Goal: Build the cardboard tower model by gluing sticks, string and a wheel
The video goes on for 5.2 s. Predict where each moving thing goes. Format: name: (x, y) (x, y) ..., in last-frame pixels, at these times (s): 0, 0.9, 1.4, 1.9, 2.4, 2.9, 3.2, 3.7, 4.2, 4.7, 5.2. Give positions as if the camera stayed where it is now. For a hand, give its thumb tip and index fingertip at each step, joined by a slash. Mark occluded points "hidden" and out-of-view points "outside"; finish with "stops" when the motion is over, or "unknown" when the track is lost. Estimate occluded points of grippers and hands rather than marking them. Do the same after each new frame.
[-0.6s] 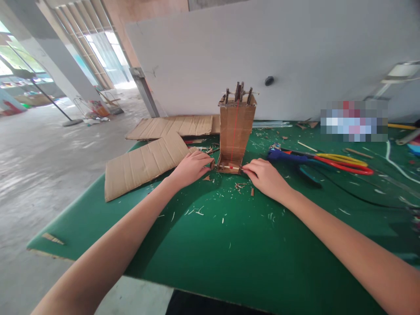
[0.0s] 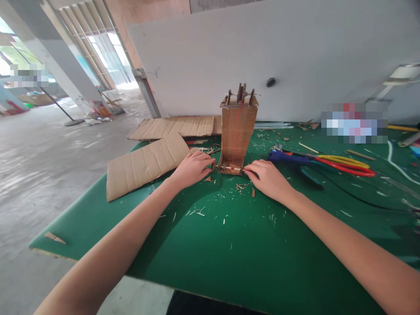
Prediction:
blue hot glue gun: (282, 157) (275, 155) (281, 159) (282, 145) (252, 171) (242, 174) (240, 173) (236, 173) (236, 178) stops
right hand: (246, 171)/(242, 172) (273, 161)/(271, 151) (282, 164)/(289, 158) (269, 158)/(267, 160) (245, 182)/(249, 188) (236, 185)/(247, 194) (233, 184)/(244, 195) (228, 184)/(237, 196) (228, 187)/(236, 198) (229, 189)/(236, 199) (230, 187)/(240, 203)

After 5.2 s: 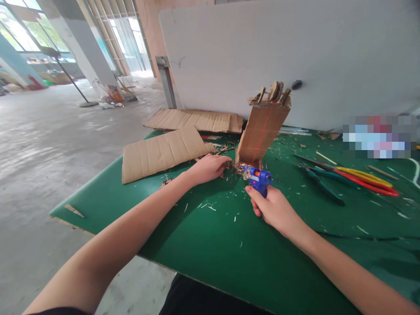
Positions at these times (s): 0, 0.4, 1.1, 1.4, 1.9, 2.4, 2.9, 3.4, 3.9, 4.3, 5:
blue hot glue gun: (257, 177) (257, 177) (261, 178) (263, 178) (266, 178) (265, 177) (270, 175) hidden (372, 156) (353, 166) (402, 110)
left hand: (223, 167)/(231, 162) (223, 168)/(232, 160) (224, 167)/(233, 160) (225, 167)/(233, 160) (224, 165)/(233, 159) (225, 164)/(231, 159) (225, 163)/(231, 160) (227, 165)/(233, 164) (230, 165)/(235, 165) (231, 167)/(234, 162) (234, 165)/(237, 165)
right hand: (246, 186)/(254, 203) (247, 186)/(254, 203) (247, 186)/(253, 200) (246, 186)/(252, 199) (247, 186)/(252, 200) (248, 184)/(253, 200) (252, 183)/(256, 201) (272, 175)/(267, 178) (354, 162)/(369, 156) (346, 178)/(357, 171) (266, 139)/(270, 118)

